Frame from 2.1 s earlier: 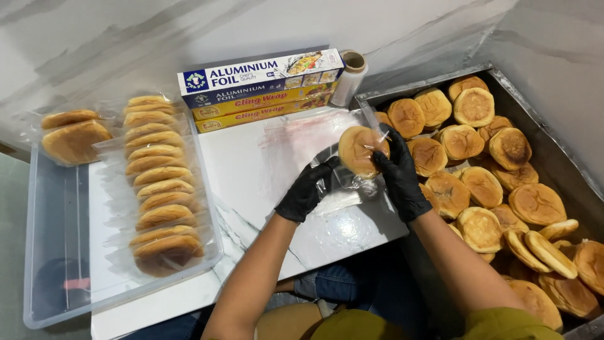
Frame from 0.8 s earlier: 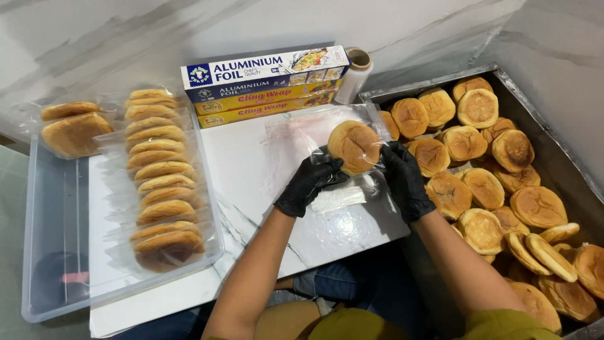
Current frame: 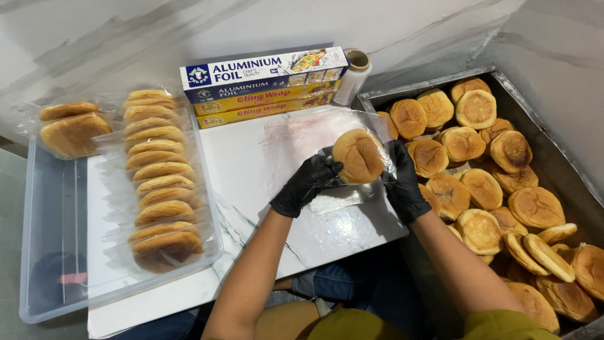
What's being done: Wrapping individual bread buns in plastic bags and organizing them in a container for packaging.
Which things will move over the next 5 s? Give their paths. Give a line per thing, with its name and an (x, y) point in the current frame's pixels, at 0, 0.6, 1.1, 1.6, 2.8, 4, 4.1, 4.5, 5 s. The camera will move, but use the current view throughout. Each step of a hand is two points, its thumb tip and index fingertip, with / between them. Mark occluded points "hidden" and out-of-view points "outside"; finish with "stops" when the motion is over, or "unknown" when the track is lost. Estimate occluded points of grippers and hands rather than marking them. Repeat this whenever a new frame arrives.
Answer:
round golden bread bun: (358, 157) (352, 159) (356, 164) (366, 147) (361, 144) (348, 155) (347, 156) (329, 145) (327, 142)
clear plastic bag: (362, 151) (366, 154) (368, 165) (373, 144) (370, 148) (371, 170) (373, 171) (379, 141) (373, 125)
left hand: (347, 167)/(345, 147) (351, 167)/(348, 144) (351, 166)/(347, 147) (352, 174)/(347, 148) (367, 191)/(362, 161) (338, 148)/(339, 142) (344, 154)/(342, 144) (321, 145)/(321, 136) (330, 145)/(323, 132)
right hand: (380, 152)/(384, 146) (379, 156)/(382, 149) (385, 154)/(383, 148) (388, 151)/(381, 146) (394, 147)/(377, 145) (407, 145)/(378, 146) (407, 143)/(377, 145) (411, 141)/(378, 144) (386, 144)/(389, 140)

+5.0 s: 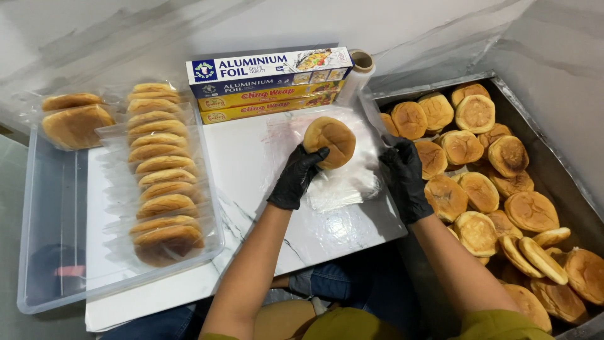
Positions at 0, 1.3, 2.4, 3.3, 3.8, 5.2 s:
round golden bread bun: (329, 143) (355, 157) (350, 143) (352, 146) (349, 150) (347, 159)
clear plastic bag: (376, 127) (364, 148) (352, 138) (352, 146) (349, 147) (347, 157)
left hand: (332, 146)/(326, 132) (336, 146)/(334, 139) (328, 131)/(327, 124) (331, 142)/(327, 136) (333, 145)/(327, 139) (320, 140)/(318, 132)
right hand: (387, 146)/(391, 143) (384, 150)/(387, 151) (379, 145)/(383, 144) (373, 149)/(376, 147) (375, 147)/(379, 144) (376, 153)/(386, 148)

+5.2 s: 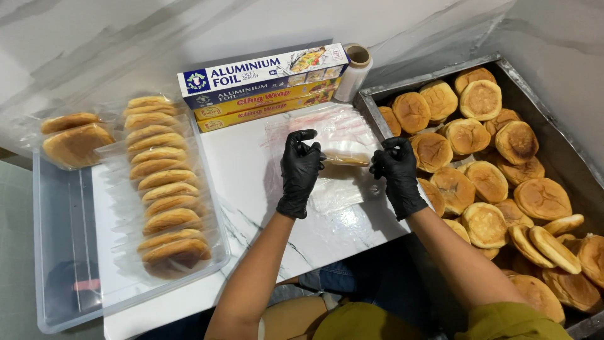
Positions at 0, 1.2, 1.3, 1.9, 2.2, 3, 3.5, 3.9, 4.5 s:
clear plastic bag: (346, 157) (345, 154) (343, 153) (344, 158) (356, 163) (353, 161) (347, 161) (354, 164) (352, 167)
left hand: (317, 143)/(315, 135) (313, 137)/(306, 128) (311, 134)/(303, 126) (317, 140)/(307, 128) (354, 168)/(354, 160) (339, 162)/(347, 150) (343, 168)/(339, 142) (347, 163)/(342, 145) (349, 167)/(347, 154)
right hand: (376, 151)/(386, 145) (381, 147)/(392, 131) (379, 150)/(389, 131) (373, 148)/(379, 136) (370, 151)/(374, 139) (376, 149)/(383, 130) (370, 164)/(378, 125) (358, 167)/(362, 144) (346, 175)/(350, 162)

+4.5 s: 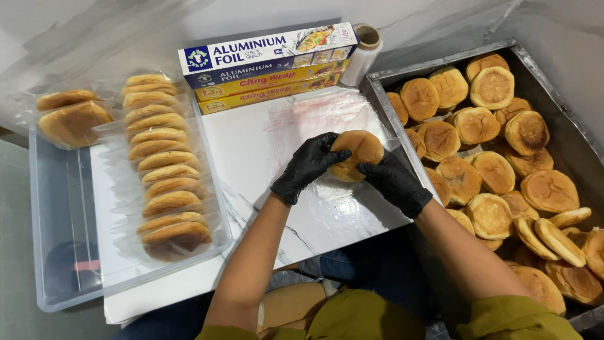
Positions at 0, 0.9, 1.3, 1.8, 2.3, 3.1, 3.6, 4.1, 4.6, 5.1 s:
round golden bread bun: (356, 156) (371, 142) (383, 134) (375, 139) (376, 139) (356, 142) (355, 148) (378, 136) (361, 147) (353, 151)
clear plastic bag: (359, 155) (371, 139) (385, 131) (376, 136) (377, 137) (354, 148) (353, 153) (384, 131) (365, 144) (357, 147)
left hand: (356, 154)/(353, 141) (342, 133)/(345, 118) (354, 144)/(348, 120) (349, 136)/(346, 124) (338, 137)/(338, 135) (338, 138)/(343, 134) (335, 162)/(337, 145) (331, 127)/(344, 128) (355, 150)/(346, 128) (352, 156)/(345, 133)
right hand: (352, 163)/(356, 149) (366, 141)/(369, 129) (382, 135)/(376, 129) (374, 139)/(371, 126) (374, 141)/(375, 129) (361, 157)/(348, 141) (359, 163)/(340, 156) (385, 139)/(391, 125) (366, 139)/(368, 136) (385, 134)/(386, 130)

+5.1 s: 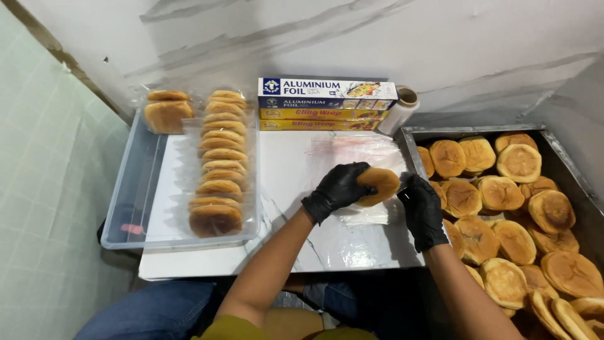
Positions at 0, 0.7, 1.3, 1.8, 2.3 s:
round golden bread bun: (376, 186) (125, 131) (168, 121) (172, 127) (165, 125)
clear plastic bag: (379, 185) (130, 129) (168, 119) (173, 125) (165, 123)
left hand: (374, 190)/(371, 169) (119, 132)/(114, 120) (172, 130)/(180, 108) (164, 126)/(172, 102) (164, 131)/(155, 128)
right hand: (408, 181)/(409, 177) (416, 173)/(422, 170) (418, 180)/(418, 174) stops

